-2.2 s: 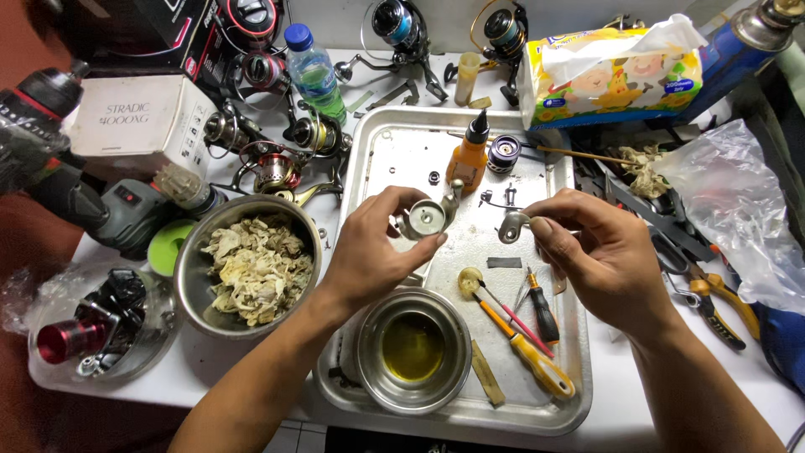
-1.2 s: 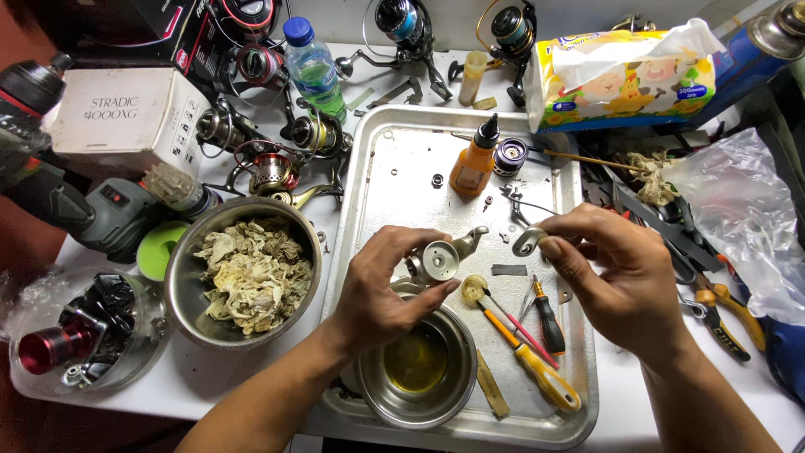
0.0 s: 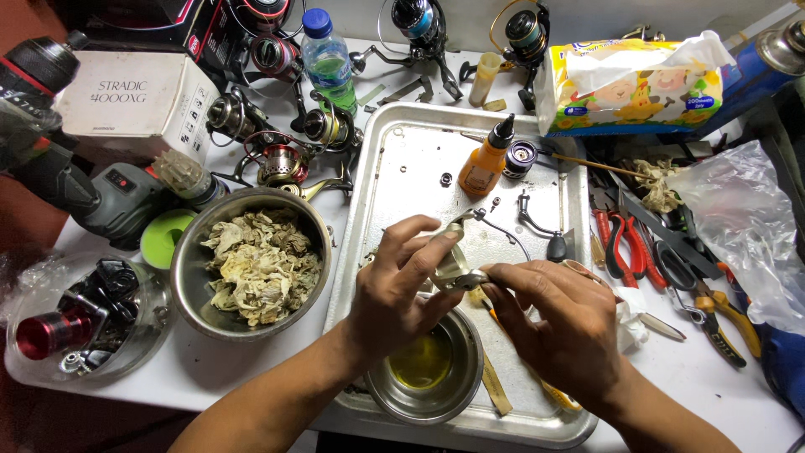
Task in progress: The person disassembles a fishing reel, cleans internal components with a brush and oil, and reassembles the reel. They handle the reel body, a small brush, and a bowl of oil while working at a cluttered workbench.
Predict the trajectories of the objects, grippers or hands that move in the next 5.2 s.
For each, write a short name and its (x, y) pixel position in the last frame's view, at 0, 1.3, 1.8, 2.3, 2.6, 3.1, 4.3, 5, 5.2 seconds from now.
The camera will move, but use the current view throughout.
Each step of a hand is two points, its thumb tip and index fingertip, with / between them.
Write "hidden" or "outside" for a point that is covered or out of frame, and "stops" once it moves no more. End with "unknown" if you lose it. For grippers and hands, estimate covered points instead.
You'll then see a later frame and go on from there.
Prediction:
silver fishing reel rotor: (450, 259) (452, 272) (456, 275) (459, 290) (458, 276) (456, 259) stops
curved bail wire with metal arm: (513, 240) (519, 247) (523, 248) (521, 256) (511, 246) (505, 242) (511, 241) (505, 245) (497, 246)
left hand: (464, 286)/(453, 237) (459, 328)/(444, 224) (463, 332)/(442, 227) (465, 347)/(448, 244) (465, 329)/(446, 226) (470, 297)/(458, 210) (470, 293)/(451, 213) (467, 297)/(441, 214) (467, 300)/(440, 216)
right hand: (485, 287)/(486, 275) (487, 311)/(483, 298) (498, 315)/(491, 299) (494, 333)/(495, 315) (490, 323)/(489, 296) (487, 292)/(491, 275) (488, 289)/(494, 277) (488, 290)/(494, 277) (489, 297)/(491, 280)

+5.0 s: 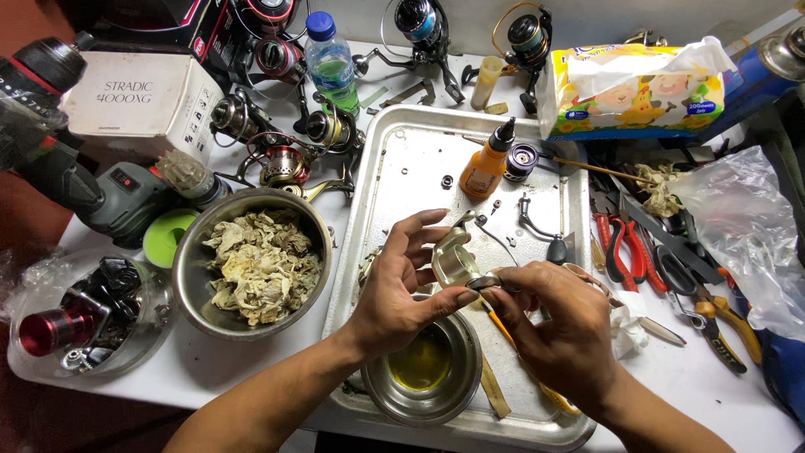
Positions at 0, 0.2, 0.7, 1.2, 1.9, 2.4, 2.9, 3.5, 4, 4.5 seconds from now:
silver fishing reel rotor: (455, 259) (454, 262) (454, 257) (457, 258) (460, 264) (466, 276) (453, 248) (280, 164) (285, 167) (332, 176)
curved bail wire with metal arm: (506, 248) (497, 249) (495, 250) (496, 252) (485, 267) (483, 265) (480, 244) (291, 129) (302, 124) (354, 141)
left hand: (466, 299)/(442, 216) (467, 302)/(441, 218) (464, 295)/(439, 215) (467, 295)/(453, 222) (467, 283)/(461, 247) (469, 287)/(462, 244) (446, 259)/(435, 214) (247, 170)/(243, 150) (253, 174)/(240, 147) (313, 186)/(287, 157)
right hand: (488, 292)/(494, 279) (488, 299)/(491, 282) (485, 291)/(489, 282) (488, 289)/(491, 283) (487, 285)/(501, 298) (488, 288)/(493, 293) (499, 262)/(498, 234) (406, 185)/(391, 174) (386, 194)/(386, 192) (393, 232)/(399, 227)

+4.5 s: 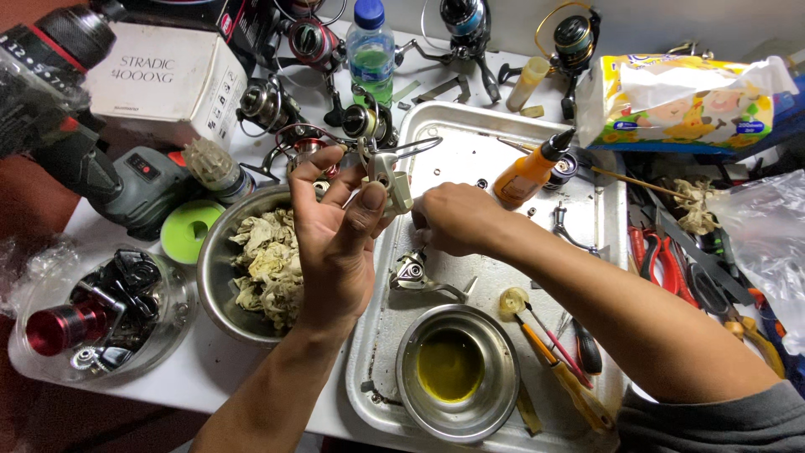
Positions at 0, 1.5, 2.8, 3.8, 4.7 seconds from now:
silver fishing reel rotor: (389, 182) (448, 217) (471, 233) (482, 248) (486, 254)
curved bail wire with metal arm: (416, 146) (476, 190) (506, 219) (529, 231) (535, 231)
left hand: (373, 194)/(338, 158) (443, 229)/(404, 179) (474, 242)/(432, 190) (493, 273)/(455, 207) (500, 289)/(456, 214)
right hand: (424, 236)/(429, 231) (497, 253)/(501, 250) (518, 261)/(509, 253) (522, 281)/(533, 271) (526, 289)/(536, 278)

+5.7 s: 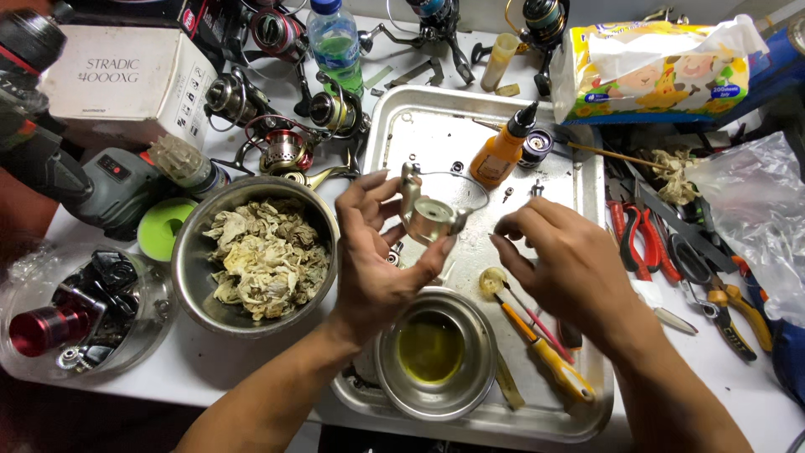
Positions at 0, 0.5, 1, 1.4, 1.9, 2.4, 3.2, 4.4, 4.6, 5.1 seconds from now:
silver fishing reel rotor: (430, 218) (448, 237) (445, 246) (443, 248) (445, 260) (442, 262) (415, 260) (429, 267) stops
curved bail wire with metal arm: (469, 186) (486, 222) (491, 232) (490, 236) (495, 256) (495, 258) (469, 254) (483, 267) stops
yellow-orange screwdriver: (550, 356) (550, 356) (550, 356) (550, 356) (550, 356) (539, 344) (566, 297) (563, 320) stops
left hand: (447, 244)/(386, 176) (424, 244)/(421, 186) (414, 257)/(425, 186) (416, 257)/(426, 186) (416, 268)/(435, 189) (411, 271)/(436, 188) (377, 261)/(422, 181) (390, 270)/(440, 189) stops
right hand: (493, 239)/(504, 235) (486, 247)/(494, 243) (486, 261)/(477, 252) (487, 263)/(477, 253) (498, 270)/(484, 262) (528, 369)/(557, 350) (542, 323)/(517, 277) (533, 338)/(502, 292) stops

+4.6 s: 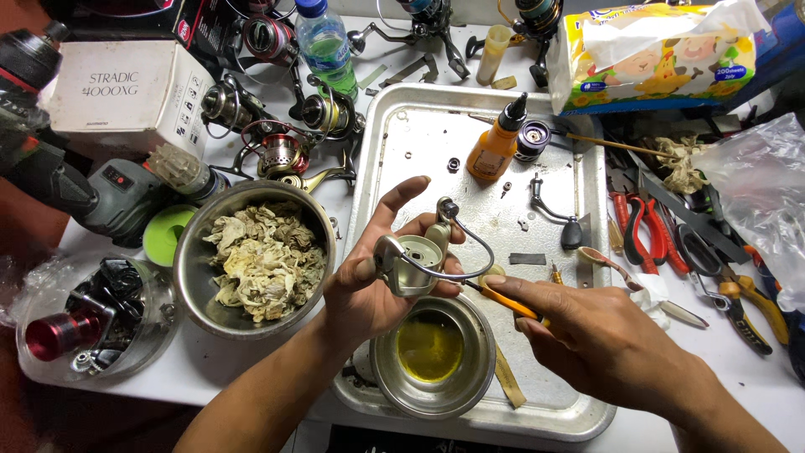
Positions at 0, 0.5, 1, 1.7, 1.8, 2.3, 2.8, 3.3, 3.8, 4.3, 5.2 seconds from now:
silver fishing reel rotor: (414, 263) (413, 260) (404, 254) (375, 226) (372, 227) (361, 220) (349, 216) (349, 221) (385, 233) (411, 247) (381, 233)
curved bail wire with metal arm: (468, 262) (468, 259) (459, 249) (435, 209) (433, 210) (421, 204) (412, 199) (413, 206) (443, 220) (472, 245) (436, 217)
yellow-orange screwdriver: (528, 313) (529, 314) (530, 301) (484, 309) (481, 314) (447, 322) (435, 280) (426, 282) (495, 252) (498, 247) (481, 280)
small steel bowl of oil: (431, 351) (431, 351) (431, 351) (420, 354) (412, 358) (375, 353) stops
left hand: (374, 264)/(426, 183) (371, 263)/(424, 181) (365, 259)/(412, 175) (338, 238)/(353, 149) (336, 240)/(350, 147) (323, 234)/(328, 136) (315, 229)/(317, 135) (310, 239)/(315, 138) (358, 251)/(349, 158) (377, 266)/(390, 171) (335, 233)/(381, 167)
right hand: (526, 331)/(493, 286) (526, 333)/(494, 289) (526, 323)/(497, 275) (470, 317)/(470, 309) (463, 321)/(463, 315) (428, 329)/(436, 327) (434, 295)/(443, 294) (434, 293)/(444, 291) (451, 266)/(457, 263) (456, 260)/(459, 259) (474, 287)/(448, 249)

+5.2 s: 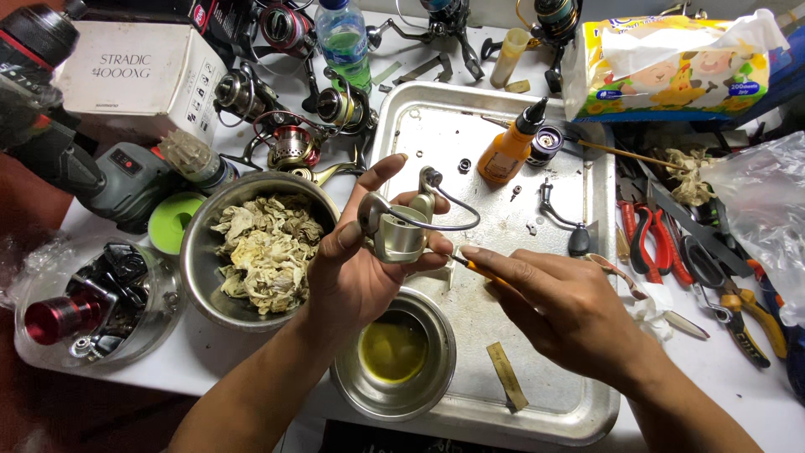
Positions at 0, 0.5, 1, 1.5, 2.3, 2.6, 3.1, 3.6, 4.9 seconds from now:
silver fishing reel rotor: (401, 232) (408, 236) (410, 235) (411, 233) (411, 222) (414, 227) (414, 228) (422, 224) (417, 220)
curved bail wire with metal arm: (458, 218) (465, 223) (466, 221) (466, 219) (474, 209) (474, 212) (474, 212) (473, 207) (453, 197)
yellow-orange screwdriver: (503, 283) (504, 291) (493, 288) (492, 288) (520, 278) (518, 278) (515, 277) (563, 275) (515, 280)
left hand: (359, 229)/(401, 166) (369, 233)/(411, 168) (372, 231)/(415, 170) (374, 232)/(413, 170) (413, 251)/(368, 160) (417, 259)/(365, 162) (419, 260)/(366, 162) (435, 248)/(383, 165) (444, 253)/(371, 170)
right hand: (490, 290)/(467, 251) (498, 304)/(472, 256) (494, 302)/(468, 265) (495, 302)/(473, 260) (534, 289)/(497, 274) (531, 274)/(506, 282) (532, 284)/(505, 281) (563, 305)/(513, 253) (500, 293)/(513, 274)

